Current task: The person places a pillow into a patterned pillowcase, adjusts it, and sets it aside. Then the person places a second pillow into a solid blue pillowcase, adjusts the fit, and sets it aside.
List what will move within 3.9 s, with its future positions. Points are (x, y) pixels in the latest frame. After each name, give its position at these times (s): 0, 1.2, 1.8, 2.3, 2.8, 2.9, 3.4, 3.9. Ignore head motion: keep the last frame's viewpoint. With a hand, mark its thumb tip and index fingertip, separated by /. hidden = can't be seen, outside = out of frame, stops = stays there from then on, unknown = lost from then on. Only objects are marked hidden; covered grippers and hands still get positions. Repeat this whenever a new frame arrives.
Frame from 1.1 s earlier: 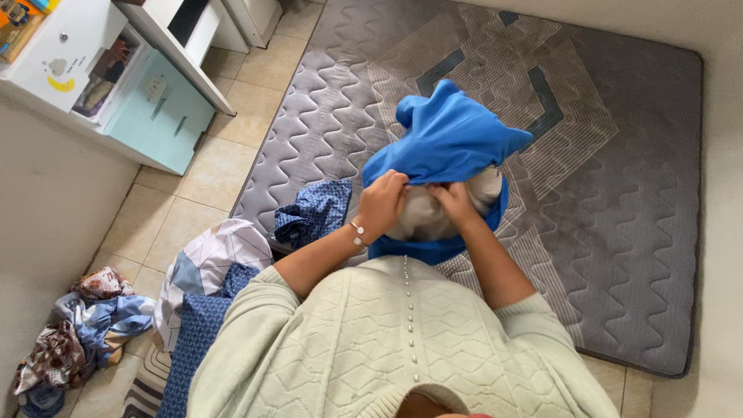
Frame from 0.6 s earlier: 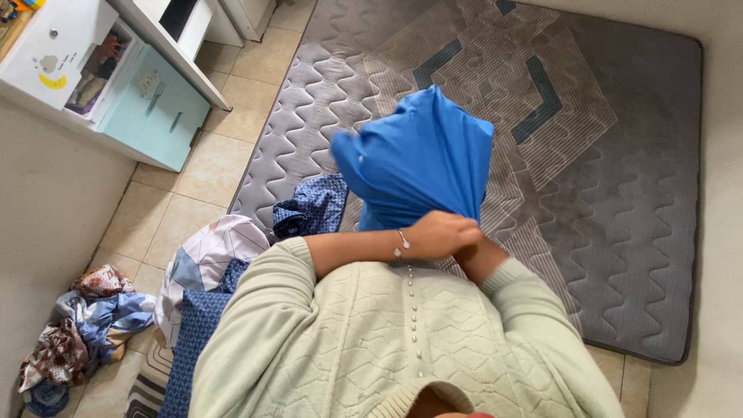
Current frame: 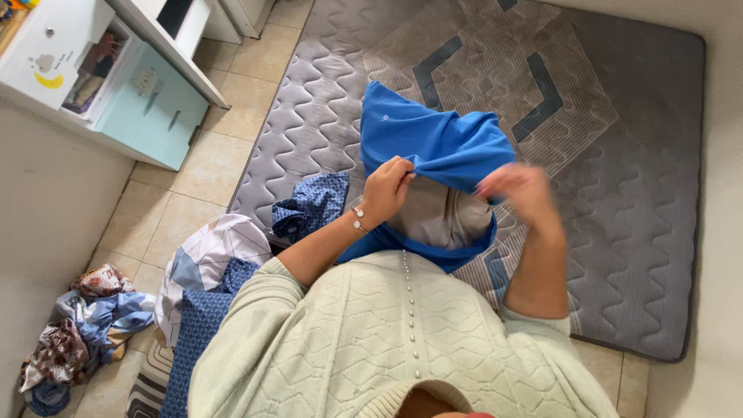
solid blue pillowcase: (432, 151) (484, 152) (424, 177) (426, 156) (449, 140) (447, 146) (433, 155) (414, 169)
left hand: (412, 174)/(410, 170) (413, 184)/(396, 157) (404, 142)/(415, 138) (383, 181)/(397, 171) (407, 221)/(417, 209) (412, 225)/(419, 214) (351, 113)/(360, 105) (396, 88)/(406, 94)
right hand: (504, 177)/(492, 185) (545, 117)/(555, 112) (513, 184)/(514, 194) (429, 138)/(439, 121) (436, 116)/(443, 96) (432, 119)/(438, 100) (439, 128)/(440, 109) (423, 156)/(421, 143)

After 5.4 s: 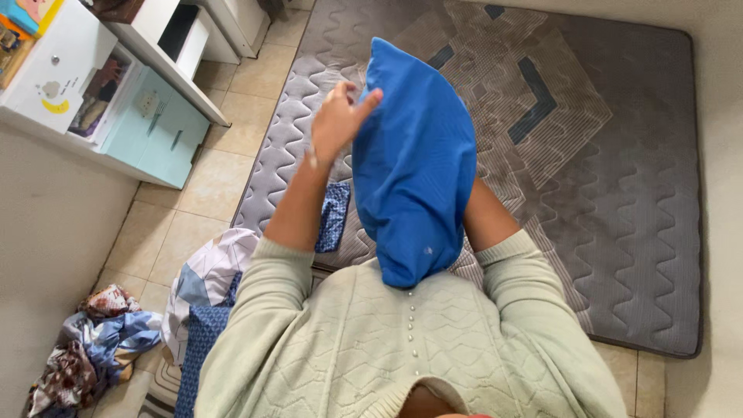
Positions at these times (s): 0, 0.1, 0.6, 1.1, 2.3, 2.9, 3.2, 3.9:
solid blue pillowcase: (414, 163) (406, 164) (394, 136) (369, 128) (442, 177) (471, 202) (443, 222) (404, 300)
left hand: (379, 95)/(351, 88) (380, 93)/(362, 110) (336, 62)/(353, 62) (311, 60)/(330, 51) (354, 129)/(361, 132) (339, 234)/(365, 254) (324, 227)/(342, 231) (308, 263)/(316, 262)
right hand: (407, 117)/(406, 105) (402, 117)/(400, 105) (457, 175)/(450, 177) (447, 166)/(445, 158) (461, 186)/(462, 179) (506, 190)/(495, 179) (521, 219)/(511, 207) (495, 301)/(484, 306)

